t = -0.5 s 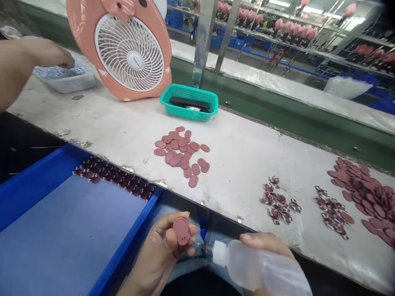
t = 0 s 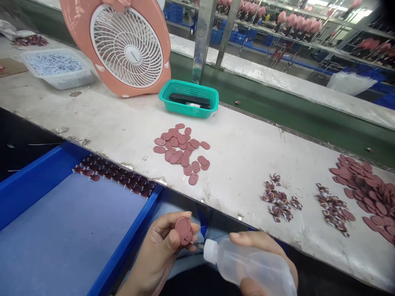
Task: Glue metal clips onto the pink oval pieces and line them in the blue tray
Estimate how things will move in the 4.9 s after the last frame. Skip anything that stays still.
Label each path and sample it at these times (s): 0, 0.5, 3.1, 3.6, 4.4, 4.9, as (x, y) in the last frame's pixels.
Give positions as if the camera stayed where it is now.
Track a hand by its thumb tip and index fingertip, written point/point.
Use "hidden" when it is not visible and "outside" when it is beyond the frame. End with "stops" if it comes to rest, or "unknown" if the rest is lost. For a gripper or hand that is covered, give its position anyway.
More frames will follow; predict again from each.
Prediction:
pink oval piece: (183, 231) (182, 230) (183, 209) (183, 241) (184, 246) (181, 244)
small dark red and silver clip: (238, 103) (238, 103) (309, 108) (185, 259) hidden (172, 279)
left hand: (181, 231)/(186, 216) (179, 231)/(185, 216) (188, 204)/(187, 198) (180, 236)/(189, 236) (184, 236)/(190, 243) (178, 236)/(186, 238)

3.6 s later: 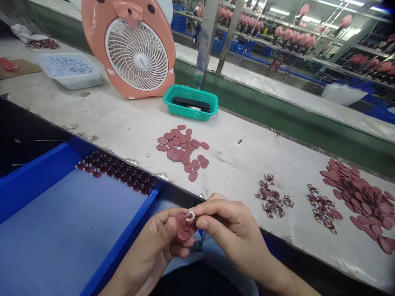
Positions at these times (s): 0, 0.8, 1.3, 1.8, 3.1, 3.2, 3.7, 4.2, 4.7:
pink oval piece: (183, 226) (184, 232) (181, 230) (178, 226) (173, 231) (173, 230) (169, 225) (147, 196) (101, 185)
small dark red and silver clip: (190, 220) (187, 233) (181, 232) (177, 229) (177, 234) (177, 232) (172, 230) (131, 209) (91, 190)
left hand: (183, 215)/(189, 220) (186, 216)/(190, 227) (181, 217)/(187, 223) (177, 218)/(181, 219) (170, 220)/(176, 225) (170, 220)/(177, 223) (161, 210)/(181, 211) (143, 209)/(145, 212) (100, 185)/(100, 190)
right hand: (196, 219)/(186, 217) (195, 233)/(184, 227) (191, 232)/(181, 229) (188, 228)/(177, 226) (180, 250)/(177, 212) (182, 250)/(181, 209) (182, 230)/(176, 221) (153, 213)/(144, 205) (155, 225)/(150, 225)

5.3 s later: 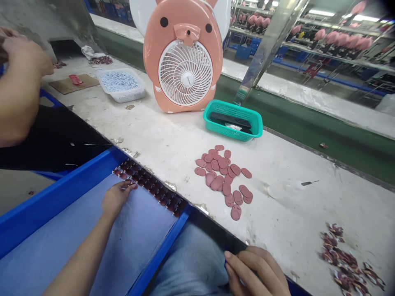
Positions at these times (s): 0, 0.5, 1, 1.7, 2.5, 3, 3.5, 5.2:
clear glue bottle with needle tip: (287, 190) (287, 190) (287, 190) (297, 295) outside hidden hidden (289, 185)
pink oval piece: (236, 212) (236, 212) (236, 210) outside (228, 270) (234, 285) (235, 287) hidden
small dark red and silver clip: (126, 187) (129, 184) (134, 184) stops
left hand: (134, 186)/(130, 185) (136, 183)/(129, 185) (241, 241)/(252, 225) outside (238, 286)/(230, 253) outside/(238, 264) outside/(240, 267) unknown
right hand: (238, 257)/(229, 259) (280, 246)/(282, 243) (274, 190)/(283, 178) outside/(261, 268) outside unknown

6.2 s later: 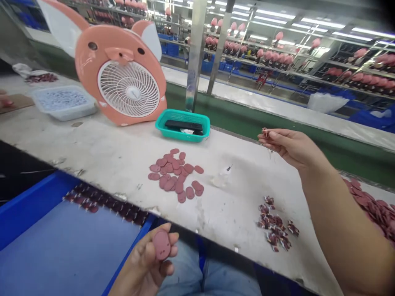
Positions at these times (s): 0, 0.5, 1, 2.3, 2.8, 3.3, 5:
pink oval piece: (162, 245) (173, 271) (175, 272) (178, 276) (175, 273) (175, 271) (154, 245)
left hand: (159, 241)/(164, 226) outside/(172, 286) outside/(174, 286) outside/(173, 292) outside/(166, 289) outside/(161, 295) (58, 292)/outside
right hand: (264, 131)/(261, 133) outside outside outside outside outside (173, 266)/(162, 262)

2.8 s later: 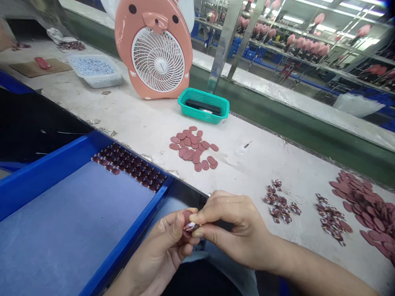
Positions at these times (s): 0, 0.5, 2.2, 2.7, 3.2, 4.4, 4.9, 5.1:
pink oval piece: (188, 222) (187, 221) (168, 204) (168, 204) (168, 204) (218, 225) (204, 221) (205, 228)
small dark red and silver clip: (191, 227) (188, 222) (188, 199) (205, 214) (230, 211) (228, 187) (231, 197) (228, 222)
left hand: (192, 218)/(192, 215) (187, 218)/(188, 219) (105, 211)/(109, 218) unknown
right hand: (194, 232)/(189, 227) (192, 234)/(186, 218) (196, 204)/(191, 195) (210, 216)/(208, 209) (229, 212)/(226, 210) (224, 189)/(225, 186) (225, 206)/(226, 199) (224, 230)/(225, 222)

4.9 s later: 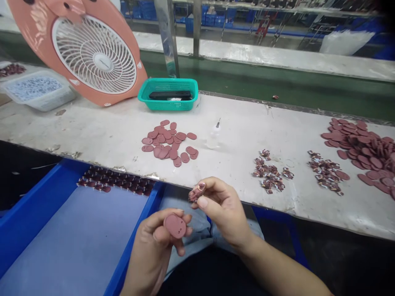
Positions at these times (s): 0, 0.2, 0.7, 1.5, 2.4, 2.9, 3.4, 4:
pink oval piece: (175, 226) (173, 234) (171, 239) (174, 239) (172, 259) (180, 245) (180, 245) (175, 230)
small dark red and silver clip: (197, 192) (193, 223) (181, 237) (179, 244) (183, 286) (182, 252) (184, 252) (179, 231)
left hand: (164, 231)/(180, 215) (156, 227)/(185, 239) (158, 227)/(175, 253) (169, 225)/(181, 247) (175, 258)/(190, 262) (180, 230)/(193, 242) (179, 231)/(190, 249) (168, 216)/(185, 226)
right hand: (195, 203)/(196, 194) (194, 231)/(190, 224) (189, 240)/(180, 237) (188, 241)/(177, 249) (189, 269)/(175, 279) (193, 244)/(183, 249) (194, 247)/(183, 254) (183, 241)/(172, 228)

